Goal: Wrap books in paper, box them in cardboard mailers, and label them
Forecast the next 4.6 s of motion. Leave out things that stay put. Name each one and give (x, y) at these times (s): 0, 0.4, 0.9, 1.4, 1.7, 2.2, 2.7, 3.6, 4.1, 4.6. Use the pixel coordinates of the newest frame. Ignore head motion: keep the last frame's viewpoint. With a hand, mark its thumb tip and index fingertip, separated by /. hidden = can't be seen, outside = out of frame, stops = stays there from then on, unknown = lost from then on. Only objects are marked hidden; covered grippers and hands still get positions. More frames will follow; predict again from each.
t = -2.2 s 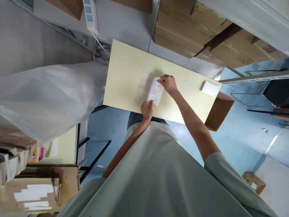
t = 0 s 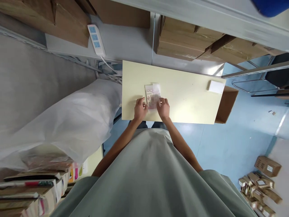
small plastic-wrapped booklet packet: (153, 96) (153, 95) (133, 79) (135, 84) (135, 84) (135, 84) (135, 84) (135, 84) (135, 84) hidden
flat cardboard mailer with white labels and tape: (66, 216) (66, 216) (66, 216) (66, 216) (66, 216) (66, 216) outside outside outside outside
left hand: (145, 105)/(145, 99) (147, 105)/(149, 99) (128, 87)/(129, 82) (130, 110)/(131, 106) (129, 129)/(129, 124) (101, 179)/(101, 170) (92, 203)/(78, 204) outside outside outside
right hand: (158, 102)/(157, 99) (160, 103)/(159, 100) (142, 88)/(141, 84) (153, 105)/(149, 100) (150, 116)/(148, 111) (129, 152)/(125, 144) outside outside outside outside/(159, 197)

